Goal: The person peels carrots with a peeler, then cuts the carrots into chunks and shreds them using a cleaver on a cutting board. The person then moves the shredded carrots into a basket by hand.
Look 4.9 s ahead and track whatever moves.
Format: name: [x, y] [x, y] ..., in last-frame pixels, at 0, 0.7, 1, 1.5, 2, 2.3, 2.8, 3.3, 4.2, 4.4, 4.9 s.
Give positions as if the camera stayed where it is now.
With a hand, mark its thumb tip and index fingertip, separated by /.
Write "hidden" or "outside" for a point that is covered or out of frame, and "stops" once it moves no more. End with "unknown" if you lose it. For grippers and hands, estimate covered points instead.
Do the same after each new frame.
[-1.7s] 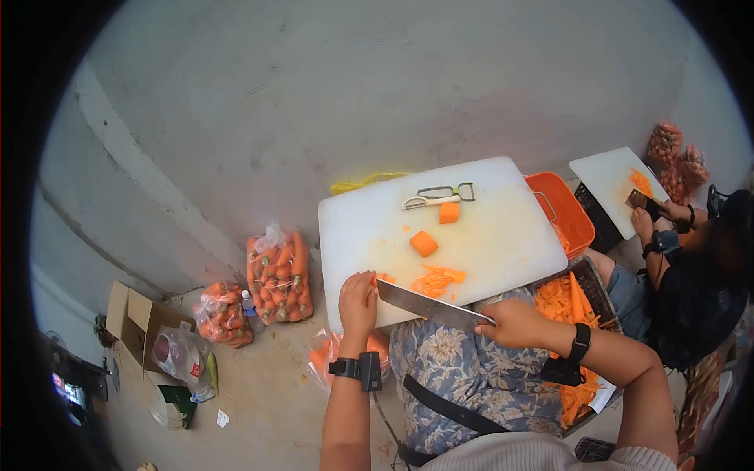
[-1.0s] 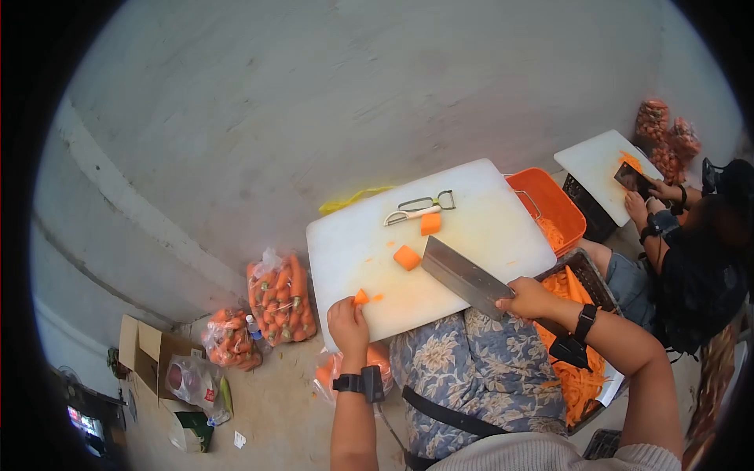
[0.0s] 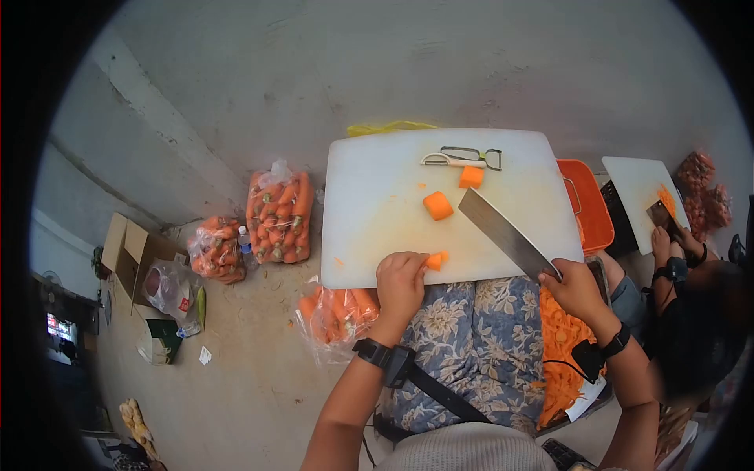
steel cleaver: [509, 235] [435, 274] [445, 278] [427, 281] [442, 293] [425, 285] [433, 298] [410, 286] [401, 284] [411, 293] [416, 296]
left hand: [424, 268]/[424, 257] [435, 284]/[436, 270] [436, 288]/[436, 277] [434, 290]/[436, 278] [444, 304]/[446, 292] [437, 294]/[437, 283] [432, 298]/[435, 281] [434, 294]/[435, 281] [432, 290]/[435, 276] [438, 300]/[440, 288] [438, 304]/[442, 290]
right hand: [542, 277]/[551, 277] [509, 290]/[491, 272] [517, 288]/[497, 266] [498, 279]/[474, 260] [518, 286]/[487, 260] [501, 281]/[470, 255] [511, 285]/[479, 261] [479, 277]/[458, 259] [469, 278]/[452, 260] [486, 281]/[462, 262] [490, 279]/[466, 260]

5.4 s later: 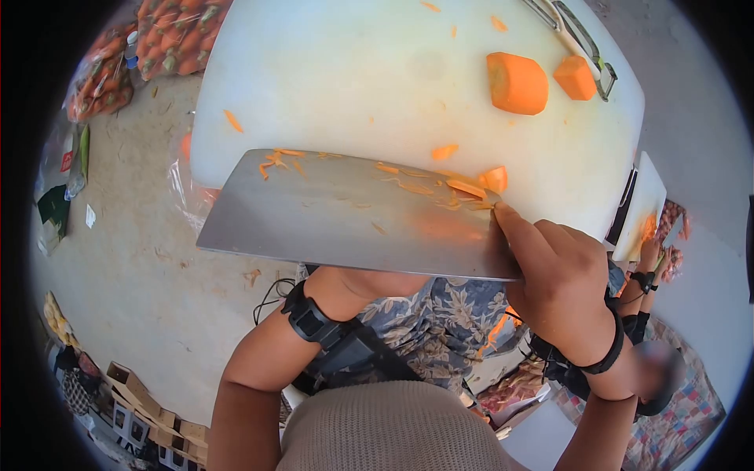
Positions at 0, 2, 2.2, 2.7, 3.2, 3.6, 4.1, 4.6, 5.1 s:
steel cleaver: [371, 214] [376, 210] [371, 203] [405, 228] [372, 194] [393, 221] [395, 215] [372, 197] [389, 211]
left hand: [433, 244]/[446, 219] [436, 236]/[448, 211] [434, 231]/[448, 212] [432, 248]/[444, 228] [439, 230]/[456, 211] [432, 239]/[443, 219] [442, 242]/[456, 219] [439, 231]/[454, 212] [437, 237]/[455, 220]
right hand: [517, 256]/[505, 216] [513, 249]/[513, 232] [503, 246]/[514, 242] [542, 287]/[533, 238] [512, 243]/[510, 227] [534, 277]/[527, 247] [542, 278]/[525, 238] [511, 251]/[507, 225] [536, 281]/[520, 238]

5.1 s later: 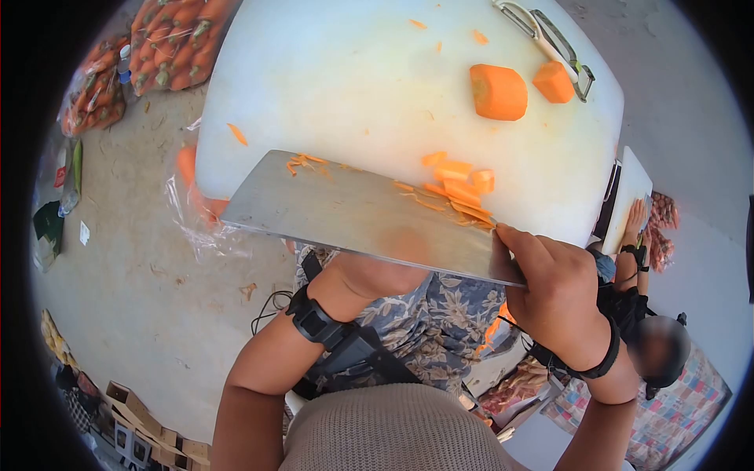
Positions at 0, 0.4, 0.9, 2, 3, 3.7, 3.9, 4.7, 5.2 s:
steel cleaver: [382, 217] [368, 200] [413, 208] [516, 201] [629, 223] [595, 201] [593, 203] [578, 191] [575, 190]
large carrot chunk: [498, 92] [498, 92] [498, 92] [498, 92] [498, 92] [498, 92] [498, 92] [498, 92] [513, 123]
left hand: [428, 239]/[444, 222] [427, 229]/[444, 216] [429, 219]/[443, 206] [303, 116]/[286, 71] [442, 224]/[455, 186] [504, 273]/[504, 260] [596, 321]/[613, 319] [504, 133]/[517, 69] [506, 137]/[522, 94]
right hand: [524, 274]/[505, 234] [500, 246]/[500, 235] [522, 263]/[524, 244] [517, 263]/[514, 252] [613, 249]/[612, 248] [584, 249]/[587, 244] [582, 253]/[585, 247] [574, 248]/[580, 242] [576, 252]/[579, 243]

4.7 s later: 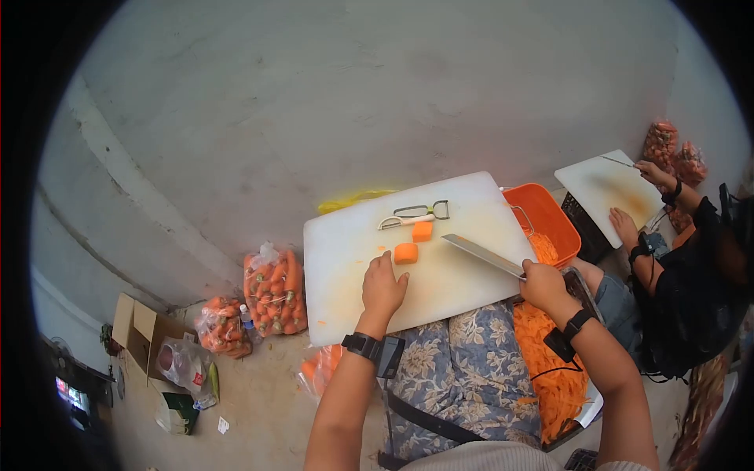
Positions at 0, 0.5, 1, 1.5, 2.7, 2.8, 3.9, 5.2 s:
steel cleaver: [487, 256] [489, 256] [486, 260] [421, 296] [399, 318] [395, 317] [394, 319] [371, 325]
large carrot chunk: [405, 253] [422, 265] [397, 305] [399, 306] [401, 301] [400, 301] [400, 302] hidden
left hand: [407, 275]/[389, 251] [421, 273]/[411, 252] [398, 324]/[391, 301] [408, 318]/[397, 303] [400, 328]/[401, 319] stops
right hand: [523, 281]/[527, 273] [530, 281]/[530, 274] [521, 289]/[525, 283] [466, 312]/[466, 304] [453, 308]/[439, 300] [448, 307]/[439, 302] [447, 305]/[438, 301] [423, 309]/[417, 304]

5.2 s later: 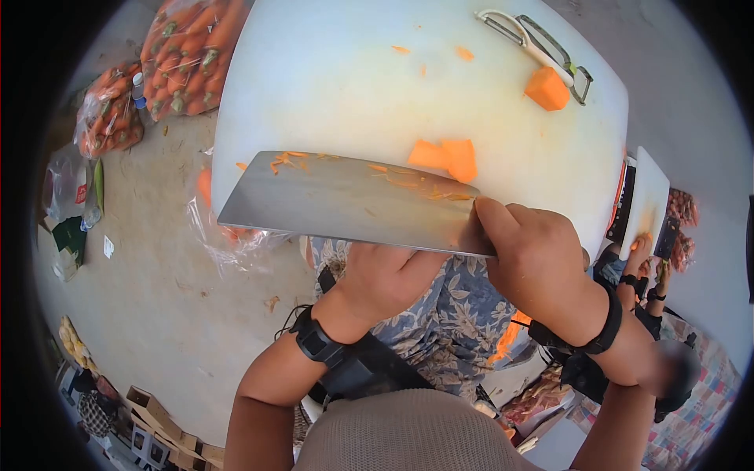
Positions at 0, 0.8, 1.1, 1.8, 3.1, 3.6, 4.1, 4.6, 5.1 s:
steel cleaver: [365, 204] [418, 247] [380, 207] [414, 248] [392, 247] [376, 227] [380, 219] [401, 233] [496, 202]
large carrot chunk: hidden [453, 196] [453, 196] [453, 195] [452, 196] [456, 197] [447, 192] [457, 193] [469, 205]
left hand: [438, 245]/[451, 228] [430, 261]/[439, 238] [434, 249]/[449, 232] [426, 256]/[435, 233] [431, 256]/[436, 235] [441, 253]/[449, 234] [439, 244]/[451, 230] [440, 243]/[444, 224] [461, 228]/[465, 196]
right hand: [494, 243]/[499, 236] [544, 300]/[532, 255] [508, 255]/[504, 234] [546, 302]/[535, 261] [527, 288]/[521, 261] [506, 262]/[507, 250] [508, 266]/[508, 252] [531, 292]/[522, 251] [551, 303]/[560, 276]

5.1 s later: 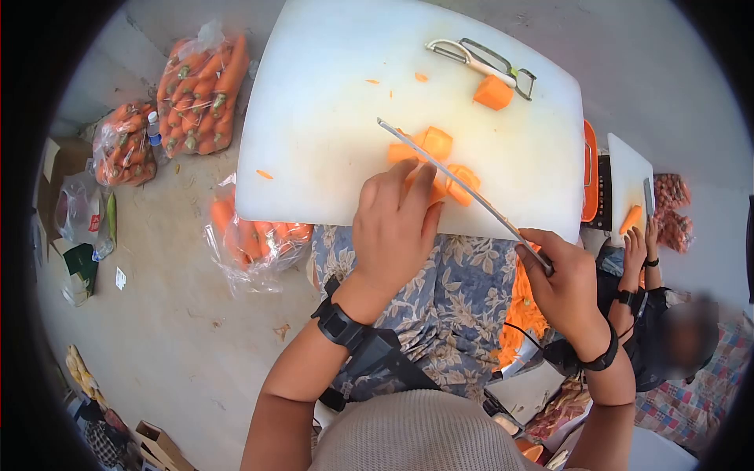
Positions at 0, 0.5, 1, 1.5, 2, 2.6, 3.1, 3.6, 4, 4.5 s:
steel cleaver: [457, 183] [470, 182] [531, 174] [540, 158] [551, 155] [550, 151] [543, 147] stops
large carrot chunk: [434, 186] [324, 176] stops
bunch of wide carrot slices: [429, 146] [429, 146] [433, 147] [440, 151] [421, 130] [439, 156] [442, 163] [438, 159] [435, 169] [432, 187]
left hand: [432, 207]/[427, 176] [333, 193]/[317, 162] [467, 196]/[450, 174] [452, 168]/[447, 145] [429, 144]/[425, 115] [431, 161]/[457, 140] [435, 175]/[460, 153] [438, 175]/[452, 147] [443, 187]/[460, 169] [451, 210]/[461, 177]
right hand: [526, 262]/[526, 234] [533, 230]/[541, 217] [557, 223]/[563, 222] [558, 214]/[561, 210] [560, 209]/[561, 207] [559, 207]/[561, 205] [556, 204]/[558, 200] stops

